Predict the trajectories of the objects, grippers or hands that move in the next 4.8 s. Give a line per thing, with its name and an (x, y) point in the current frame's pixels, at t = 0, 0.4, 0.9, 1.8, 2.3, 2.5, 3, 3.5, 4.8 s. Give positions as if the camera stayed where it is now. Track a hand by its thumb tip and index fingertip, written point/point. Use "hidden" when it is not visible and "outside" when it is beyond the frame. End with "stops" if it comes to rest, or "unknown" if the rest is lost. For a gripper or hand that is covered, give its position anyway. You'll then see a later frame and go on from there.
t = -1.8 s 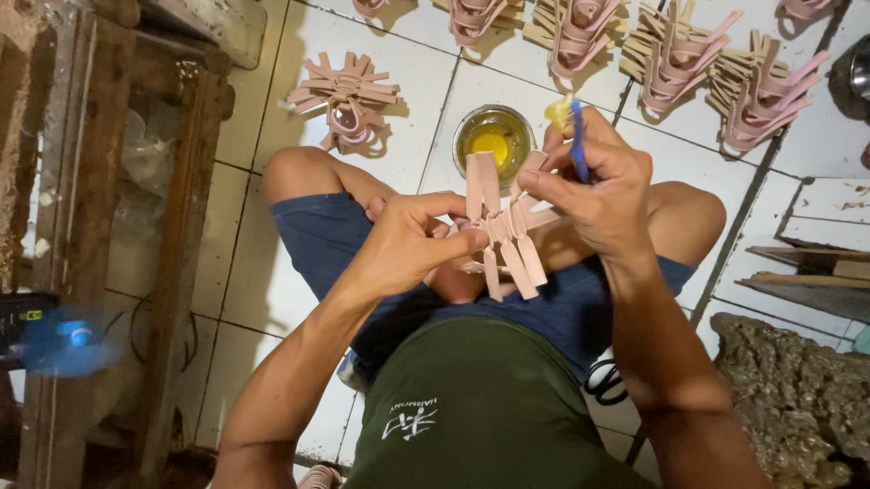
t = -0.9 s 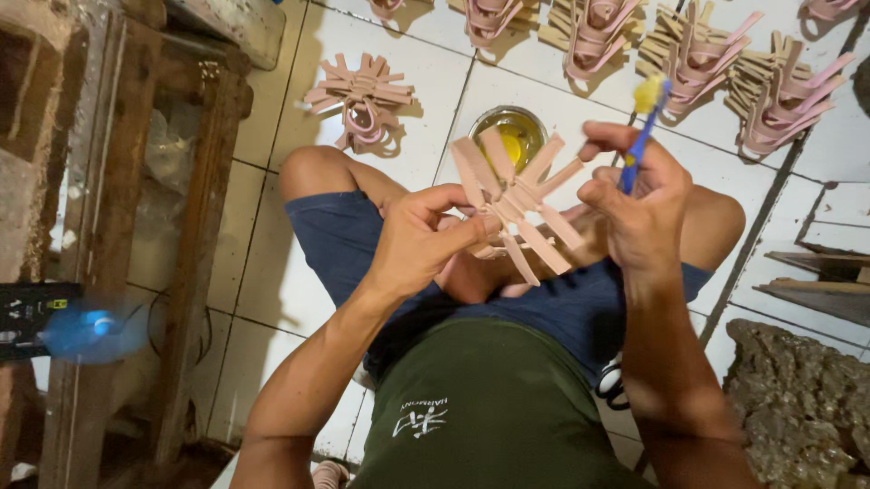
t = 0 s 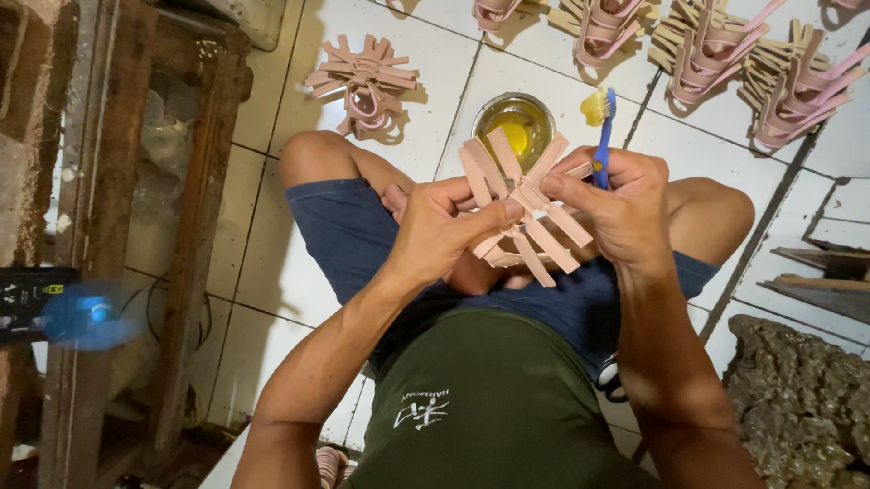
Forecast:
blue toothbrush: (602, 147) (610, 180) (598, 135) (574, 160) (568, 166) (568, 158) (562, 180) (575, 183) (565, 181)
pink strappy sandal upper: (523, 204) (507, 227) (499, 191) (472, 231) (494, 247) (490, 253) (467, 263) (471, 250) (447, 237)
left hand: (512, 211)/(521, 191) (482, 211)/(501, 230) (444, 209)/(450, 167) (446, 191)/(451, 173) (485, 261)/(501, 231) (478, 247)/(501, 222) (461, 254)/(492, 230) (457, 249)/(488, 218) (438, 264)/(466, 203)
right hand: (552, 180)/(553, 176) (563, 205)/(567, 163) (553, 171)/(556, 157) (586, 180)/(583, 149) (536, 203)/(542, 179) (559, 194)/(555, 165) (576, 188)/(566, 167) (590, 190)/(582, 165) (583, 186)/(580, 159)

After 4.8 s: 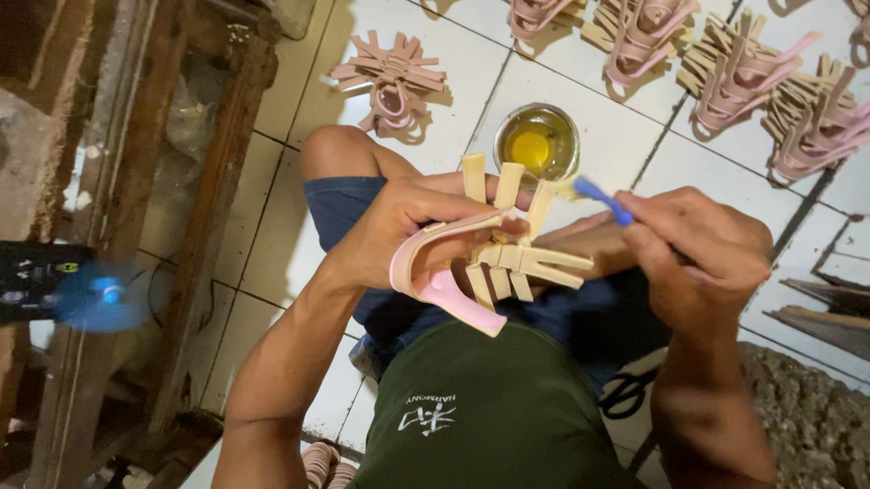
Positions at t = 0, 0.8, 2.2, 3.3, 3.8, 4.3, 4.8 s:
blue toothbrush: (612, 205) (692, 148) (606, 146) (585, 185) (615, 202) (695, 166) (581, 192)
pink strappy sandal upper: (489, 253) (556, 216) (479, 239) (465, 210) (453, 198) (441, 192) (455, 195)
left hand: (477, 280)/(512, 220) (474, 228)/(496, 198) (479, 245)/(503, 188) (456, 207)/(484, 192) (452, 197)/(468, 147) (461, 199)/(466, 125) (475, 197)/(480, 128)
right hand: (629, 212)/(631, 185) (610, 188)/(612, 192) (618, 172)/(615, 150) (600, 206)/(600, 180) (635, 213)/(630, 189) (685, 198)/(682, 173) (602, 210)/(601, 189)

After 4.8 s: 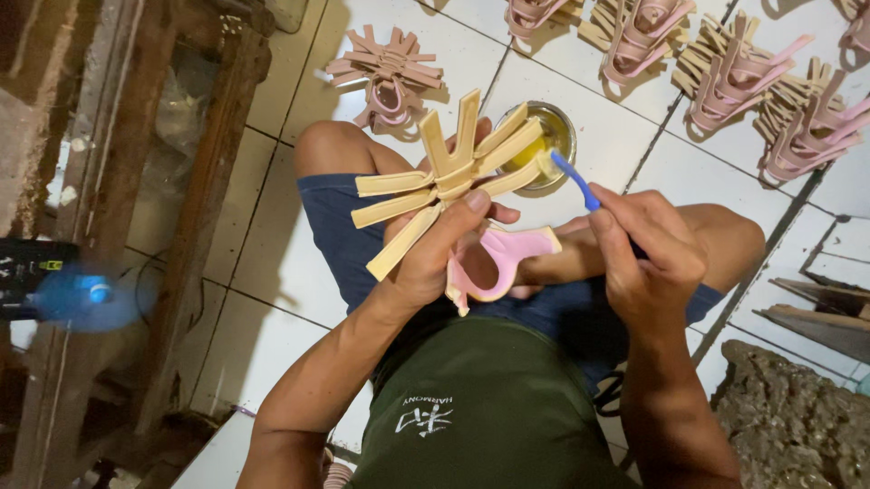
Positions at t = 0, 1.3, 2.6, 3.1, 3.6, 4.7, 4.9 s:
blue toothbrush: (585, 190) (598, 182) (699, 167) (841, 19) outside (577, 168) (560, 170)
pink strappy sandal upper: (458, 193) (474, 161) (704, 86) outside outside outside outside
left hand: (479, 194)/(484, 125) (536, 176)/(513, 130) (682, 167)/(658, 89) (586, 187)/(588, 159) (583, 176)/(586, 150) (421, 57)/(430, 41) (340, 3)/outside
right hand: (605, 208)/(605, 187) (619, 201)/(615, 178) (685, 164)/(684, 155) unknown

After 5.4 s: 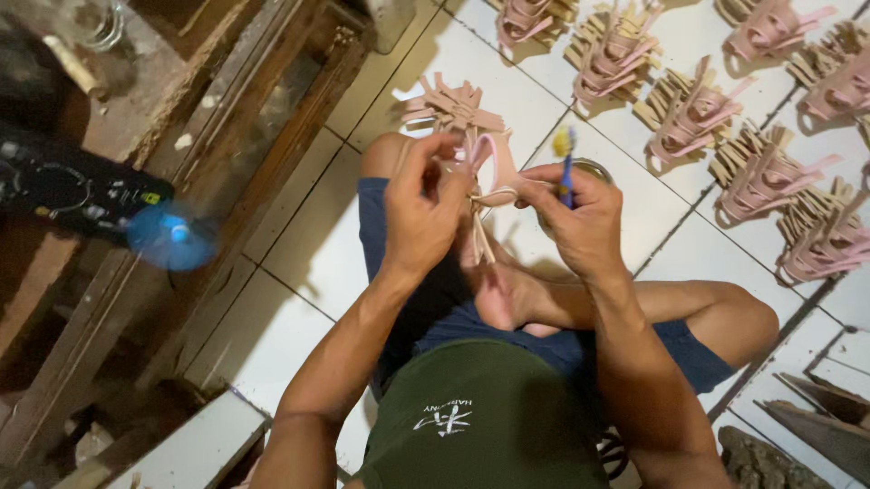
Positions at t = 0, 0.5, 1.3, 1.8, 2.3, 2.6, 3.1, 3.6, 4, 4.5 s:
blue toothbrush: (567, 177) (551, 202) (558, 203) (596, 194) (630, 204) (646, 207) (672, 200) (726, 225) (719, 219) (693, 206)
pink strappy sandal upper: (487, 183) (498, 172) (507, 203) (530, 214) (551, 225) (557, 220) (558, 226) (565, 234) (566, 250) (551, 237)
left hand: (465, 168)/(461, 147) (513, 185)/(519, 194) (513, 197)/(516, 196) (542, 248)/(533, 209) (567, 256)/(563, 229) (565, 247)/(567, 225) (535, 267)/(551, 251) (589, 236)/(586, 201) (579, 247)/(571, 214) (562, 237)/(549, 204)
right hand: (524, 187)/(522, 179) (525, 197)/(542, 179) (540, 222)/(541, 202) (548, 224)/(563, 201) (581, 234)/(582, 226) (614, 224)/(603, 224) (598, 233)/(607, 211) (635, 233)/(645, 223) (630, 236)/(637, 223) (614, 228)/(627, 212)

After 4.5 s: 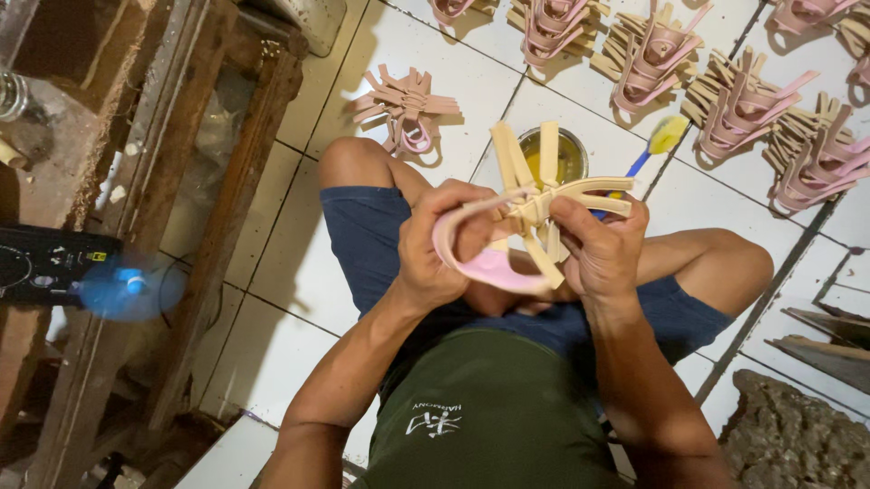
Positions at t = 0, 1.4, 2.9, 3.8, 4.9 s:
blue toothbrush: (638, 166) (539, 205) (591, 175) (582, 174) (588, 170)
pink strappy sandal upper: (521, 215) (488, 253) (510, 226) (504, 216) (525, 242)
left hand: (501, 226)/(480, 195) (493, 246)/(503, 241) (497, 207)/(507, 202) (502, 213)/(502, 199) (511, 244)/(508, 245)
right hand: (562, 203)/(574, 184) (506, 229)/(509, 215) (544, 204)/(552, 209) (550, 198)/(548, 188) (545, 200)/(551, 193)

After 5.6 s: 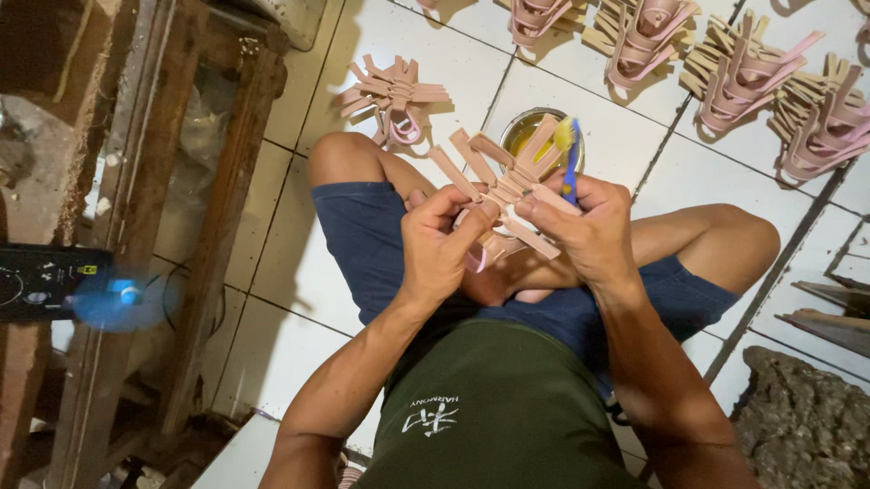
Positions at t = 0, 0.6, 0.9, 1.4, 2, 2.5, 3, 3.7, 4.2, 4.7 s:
blue toothbrush: (571, 168) (589, 162) (618, 141) (646, 144) (629, 156) (615, 156) (627, 152) (554, 152) (667, 173) (590, 181)
pink strappy sandal upper: (503, 194) (522, 215) (537, 200) (490, 189) (512, 213) (511, 208) (516, 200) (472, 202) (522, 218) (524, 240)
left hand: (489, 211)/(490, 193) (509, 227)/(514, 220) (479, 223)/(486, 184) (458, 213)/(462, 184) (498, 232)/(501, 205) (496, 218)/(495, 204) (485, 215)/(482, 188) (438, 191)/(435, 176) (503, 176)/(519, 156) (510, 189)/(522, 168)
right hand: (527, 204)/(532, 198) (546, 194)/(548, 192) (575, 173)/(570, 173) (605, 167)/(588, 147) (555, 190)/(558, 178) (551, 189)/(553, 179) (561, 183)/(563, 178) (549, 152)/(550, 144) (678, 199)/(680, 173) (608, 199)/(607, 172)

